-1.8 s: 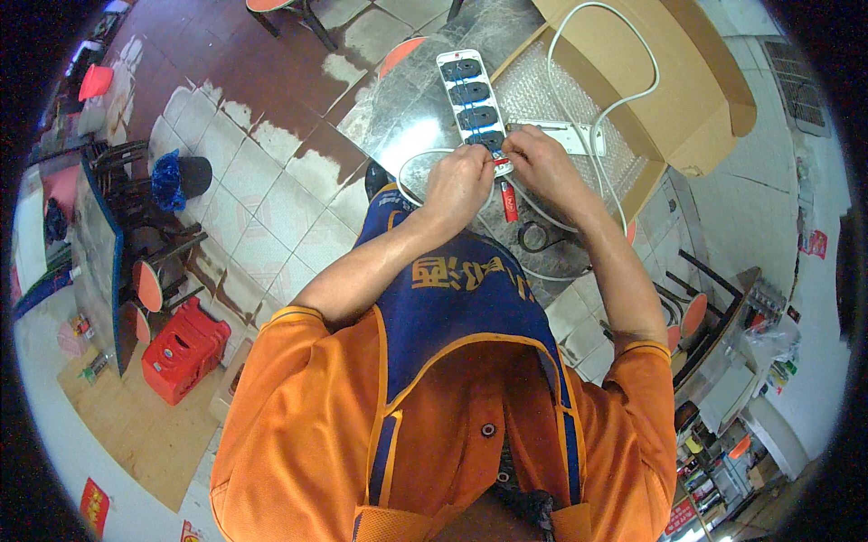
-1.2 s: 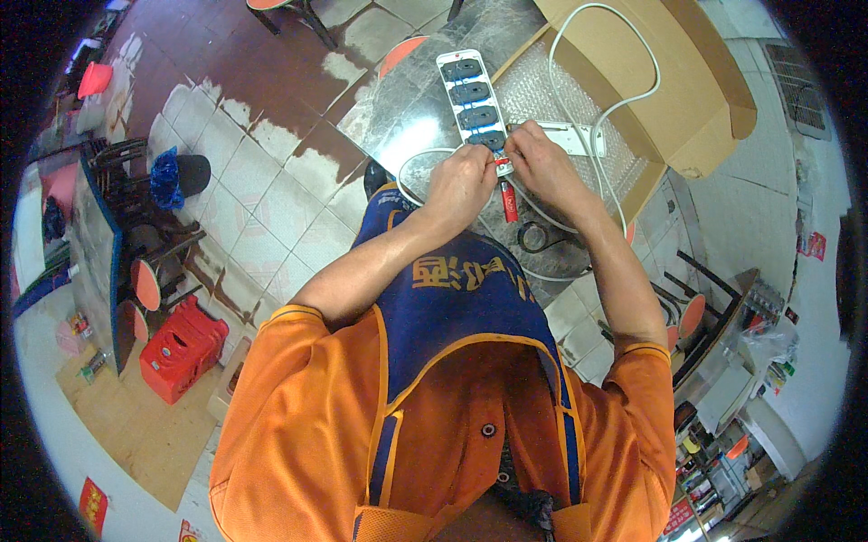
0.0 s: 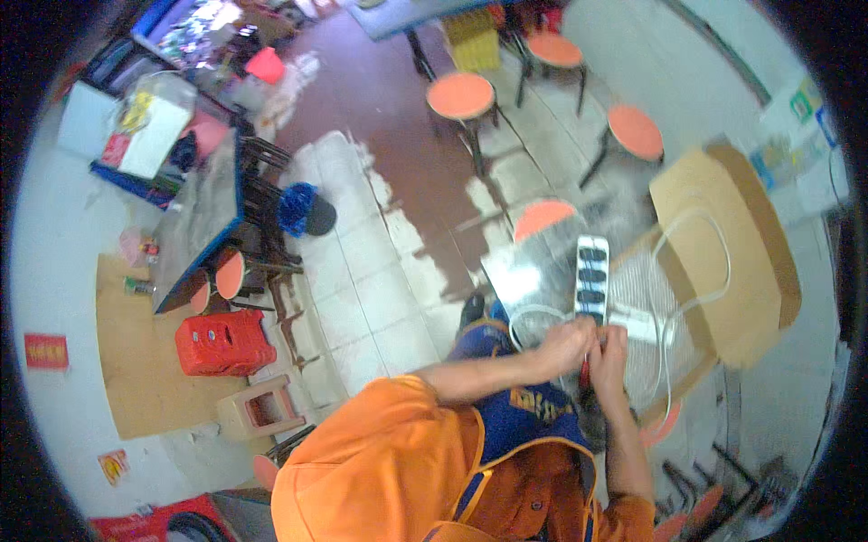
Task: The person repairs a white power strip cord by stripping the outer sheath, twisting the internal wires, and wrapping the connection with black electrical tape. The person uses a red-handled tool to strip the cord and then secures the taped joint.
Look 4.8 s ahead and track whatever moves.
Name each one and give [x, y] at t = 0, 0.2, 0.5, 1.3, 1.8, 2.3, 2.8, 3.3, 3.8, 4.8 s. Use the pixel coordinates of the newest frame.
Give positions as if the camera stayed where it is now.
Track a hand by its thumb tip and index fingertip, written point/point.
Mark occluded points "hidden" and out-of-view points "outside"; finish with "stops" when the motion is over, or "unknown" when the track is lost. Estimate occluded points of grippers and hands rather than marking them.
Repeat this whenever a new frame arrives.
left hand: [591, 339]/[587, 336] [591, 331]/[585, 329] [591, 331]/[591, 328] [594, 337]/[594, 332] [595, 336]/[592, 334] [592, 334]/[589, 331] [592, 331]/[586, 331] [592, 326]/[585, 325] [585, 329]/[581, 329] [581, 321]/[580, 319]

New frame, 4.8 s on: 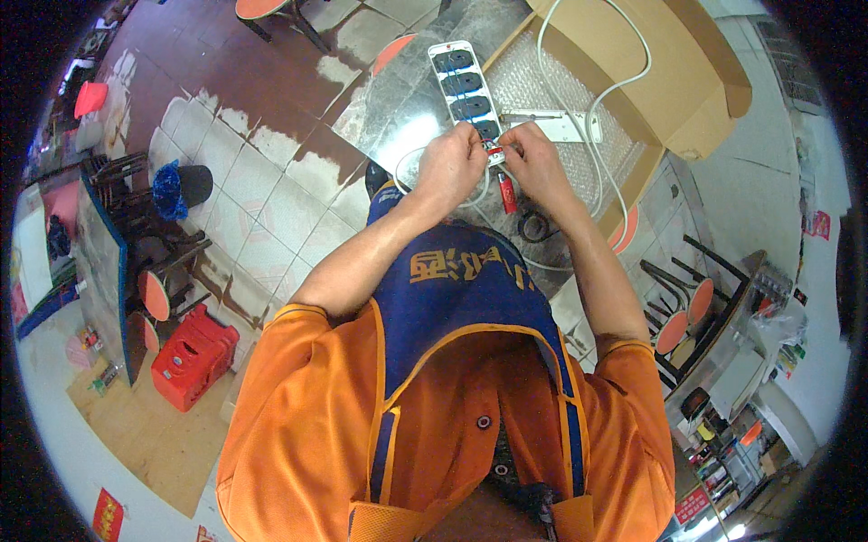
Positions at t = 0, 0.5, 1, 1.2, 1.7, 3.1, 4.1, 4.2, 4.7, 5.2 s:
left hand: [476, 145]/[473, 145] [478, 148]/[475, 146] [490, 144]/[488, 145] [495, 145]/[495, 144] [491, 135]/[489, 137] [485, 127]/[483, 126] [485, 139]/[489, 134] [485, 139]/[488, 134] [483, 143]/[482, 137] [480, 136]/[477, 132]
right hand: [507, 149]/[506, 143] [504, 146]/[505, 143] [505, 140]/[509, 136] [502, 142]/[507, 136] [496, 151]/[497, 142] [489, 140]/[495, 142] [496, 152]/[503, 148] stops

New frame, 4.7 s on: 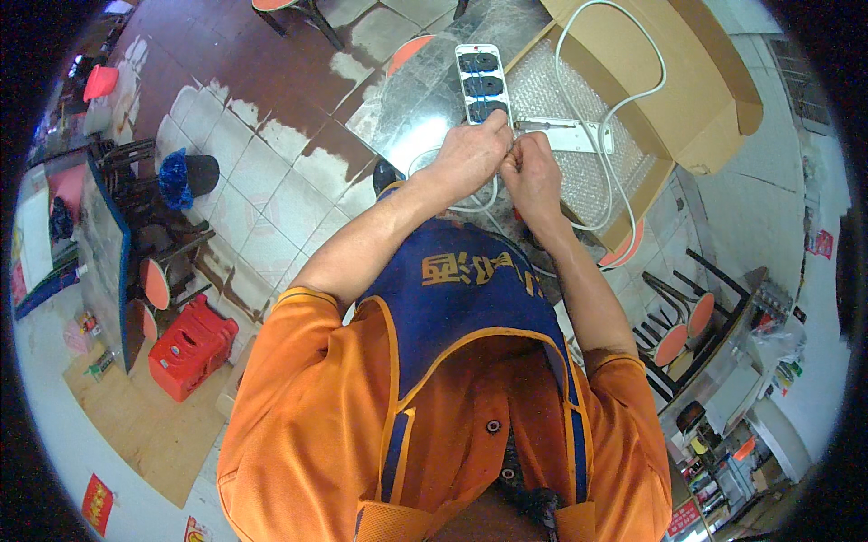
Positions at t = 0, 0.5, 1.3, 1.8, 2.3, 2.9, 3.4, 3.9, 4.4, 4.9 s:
left hand: [498, 148]/[497, 142] [496, 141]/[492, 137] [496, 146]/[492, 142] [498, 159]/[495, 151] [495, 157]/[494, 150] [492, 156]/[491, 150] [491, 155]/[489, 151] [482, 163]/[476, 147] [479, 135]/[474, 136] [477, 134]/[475, 140]
right hand: [510, 161]/[518, 156] [514, 155]/[518, 148] [509, 153]/[516, 151] [508, 155]/[517, 149] [513, 149]/[515, 143] [503, 147]/[507, 142] [507, 150]/[511, 141] [504, 166]/[508, 149] stops

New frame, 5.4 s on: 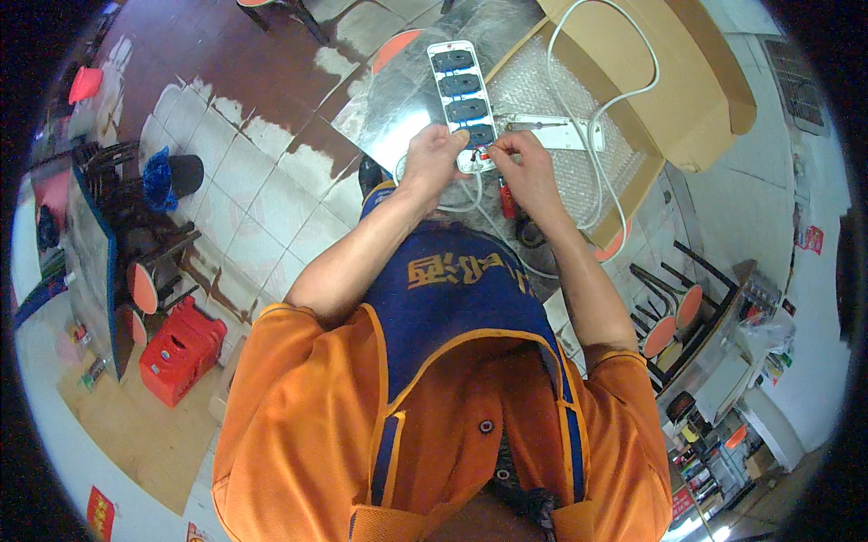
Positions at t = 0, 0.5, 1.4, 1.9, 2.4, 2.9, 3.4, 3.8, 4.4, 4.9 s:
left hand: [466, 134]/[464, 138] [466, 134]/[465, 139] [465, 133]/[465, 139] [465, 132]/[465, 139] [474, 142]/[465, 138] [472, 145]/[465, 138] [466, 150]/[464, 138] [473, 153]/[470, 141] [478, 150]/[477, 136] [459, 150]/[471, 133]

